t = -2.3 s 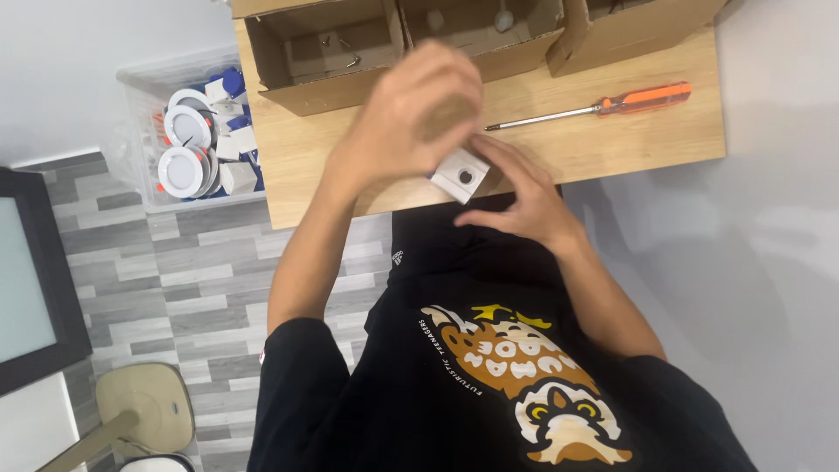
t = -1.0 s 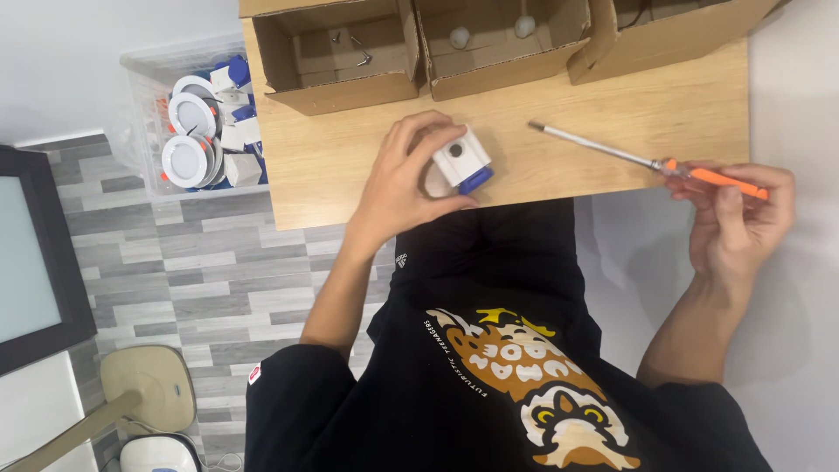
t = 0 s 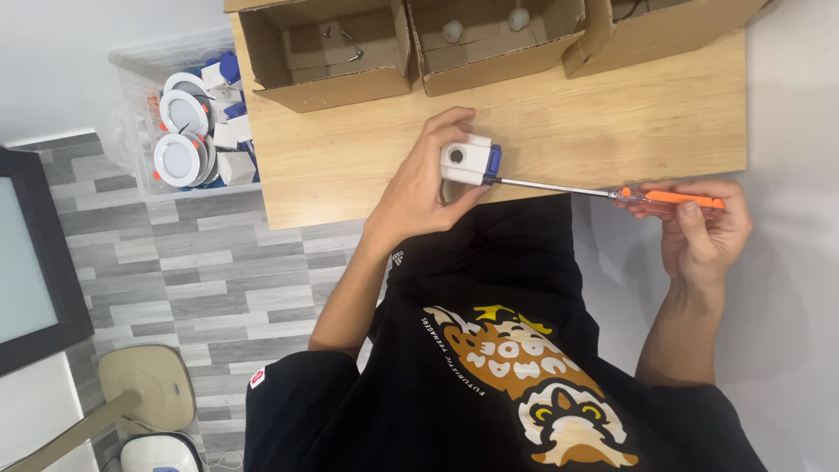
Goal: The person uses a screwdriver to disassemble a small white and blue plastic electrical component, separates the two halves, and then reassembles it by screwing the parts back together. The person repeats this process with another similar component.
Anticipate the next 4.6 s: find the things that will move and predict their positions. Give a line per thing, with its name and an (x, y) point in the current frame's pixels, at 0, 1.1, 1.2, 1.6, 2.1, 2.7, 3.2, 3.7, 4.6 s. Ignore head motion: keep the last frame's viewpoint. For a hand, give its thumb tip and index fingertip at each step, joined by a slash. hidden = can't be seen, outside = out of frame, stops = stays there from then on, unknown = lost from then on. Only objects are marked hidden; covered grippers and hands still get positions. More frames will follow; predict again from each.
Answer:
left hand: (487, 188)/(467, 138) (485, 183)/(480, 141) (487, 183)/(481, 140) (489, 181)/(480, 139) (488, 179)/(482, 138) (491, 178)/(492, 137) stops
right hand: (683, 200)/(683, 191) (651, 216)/(665, 203) (647, 219)/(667, 205) (657, 198)/(652, 193) (671, 181)/(646, 187) (669, 200)/(656, 180) (661, 211)/(668, 202) (653, 198)/(653, 194) (651, 188)/(659, 179)

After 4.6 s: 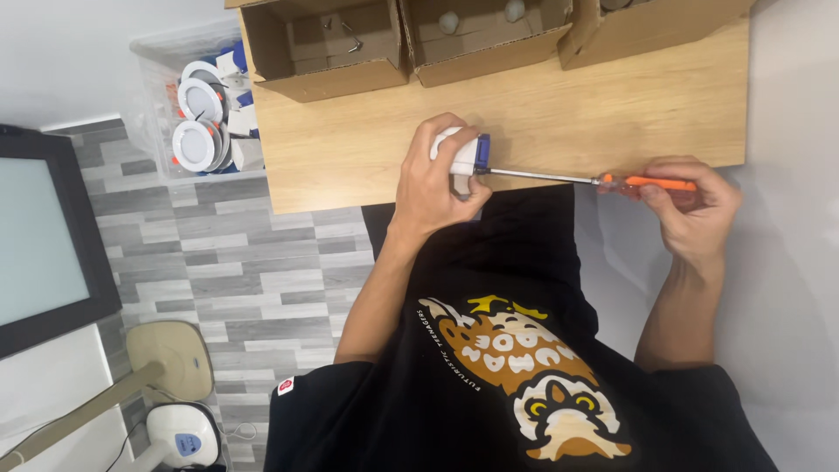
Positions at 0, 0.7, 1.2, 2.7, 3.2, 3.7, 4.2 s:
orange-handled screwdriver: (594, 181) (594, 186) (597, 185) (602, 163) (609, 150) (604, 160) (603, 165)
white and blue plastic component: (463, 152) (460, 151) (461, 149) (463, 127) stops
left hand: (471, 176)/(474, 130) (470, 173)/(470, 131) (473, 171)/(468, 128) (476, 147)/(470, 106) stops
right hand: (641, 183)/(649, 175) (645, 186)/(652, 176) (657, 166)/(647, 168) (667, 137)/(658, 142) (658, 158)/(680, 138) (649, 162)/(664, 145) (668, 139)/(659, 145)

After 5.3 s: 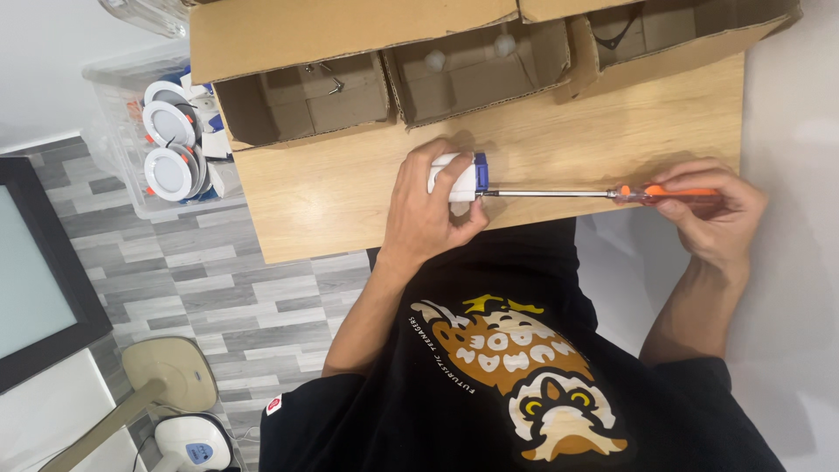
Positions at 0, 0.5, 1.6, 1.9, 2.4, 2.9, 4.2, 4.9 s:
orange-handled screwdriver: (607, 194) (614, 195) (611, 183) (622, 176) (617, 184) (606, 185) stops
left hand: (477, 193)/(466, 158) (484, 199)/(472, 174) (488, 210)/(464, 167) (498, 202)/(469, 157) (495, 220)/(480, 176) (493, 212)/(473, 166) stops
right hand: (657, 200)/(668, 185) (669, 206)/(684, 195) (674, 201)/(684, 182) (707, 189)/(707, 173) (704, 191)/(702, 174) (686, 188)/(684, 172) (683, 185)/(677, 171) (651, 198)/(668, 181)

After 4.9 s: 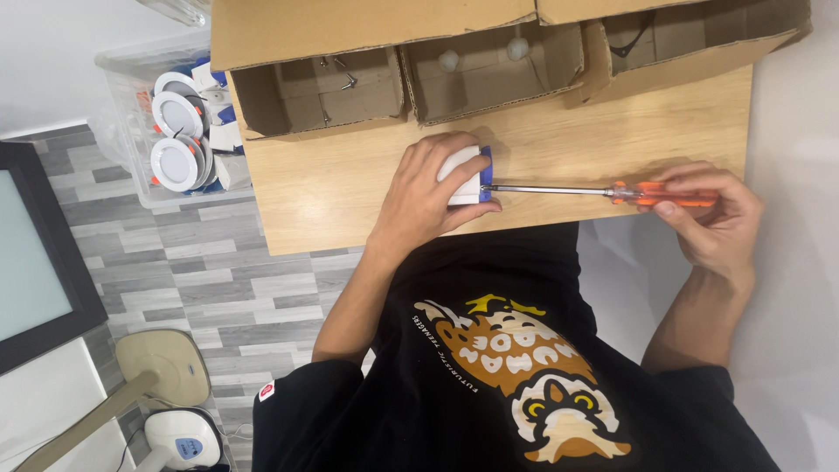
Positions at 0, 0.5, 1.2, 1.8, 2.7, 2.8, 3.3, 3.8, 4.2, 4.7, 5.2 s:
right hand: (657, 204)/(674, 187) (656, 191)/(650, 186) (660, 189)/(655, 185) (666, 186)/(652, 174) (653, 192)/(655, 180) (652, 201)/(660, 184) (662, 187)/(654, 183) (653, 214)/(660, 180) (654, 197)/(660, 186) (654, 193)/(651, 187) (669, 192)/(657, 178)

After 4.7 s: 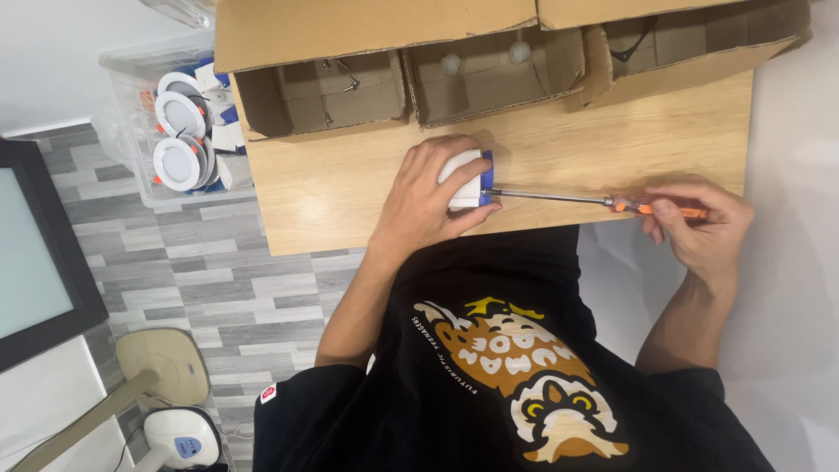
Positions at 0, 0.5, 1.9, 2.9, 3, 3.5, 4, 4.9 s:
orange-handled screwdriver: (603, 201) (604, 200) (606, 202) (622, 197) (628, 192) (633, 186) (638, 175) (628, 189)
left hand: (500, 202)/(486, 165) (503, 212)/(486, 166) (481, 192)/(486, 160) (493, 190)/(490, 188) (476, 187)/(472, 181) (355, 108)/(338, 116) (492, 206)/(474, 149) (502, 192)/(489, 171)
right hand: (654, 197)/(651, 191) (669, 196)/(657, 182) (673, 191)/(658, 186) (682, 211)/(694, 203) (688, 209)/(700, 201) (690, 211)/(706, 198) (718, 194)/(723, 181) (723, 193)/(709, 183)

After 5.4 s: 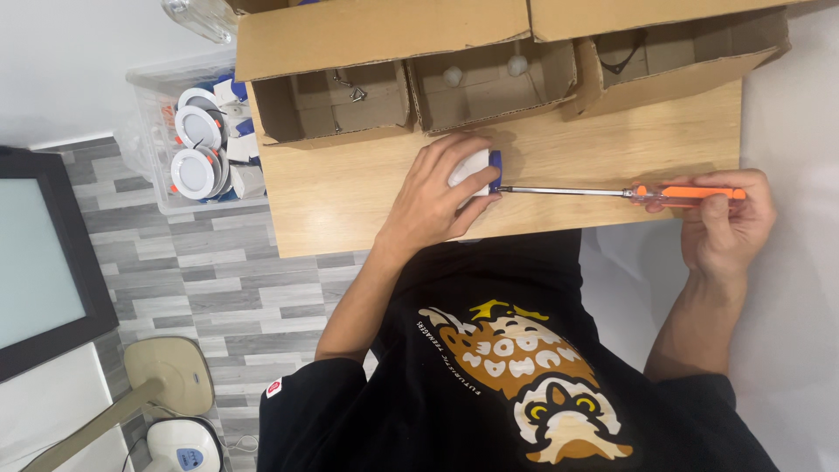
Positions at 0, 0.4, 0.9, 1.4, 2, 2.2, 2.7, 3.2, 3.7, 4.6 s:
right hand: (713, 188)/(705, 187) (708, 187)/(699, 184) (707, 191)/(696, 184) (699, 187)/(688, 184) (659, 214)/(678, 202) (671, 198)/(655, 188) (649, 215)/(677, 190) (657, 204)/(671, 190) (660, 202)/(663, 189) (667, 204)/(682, 188)

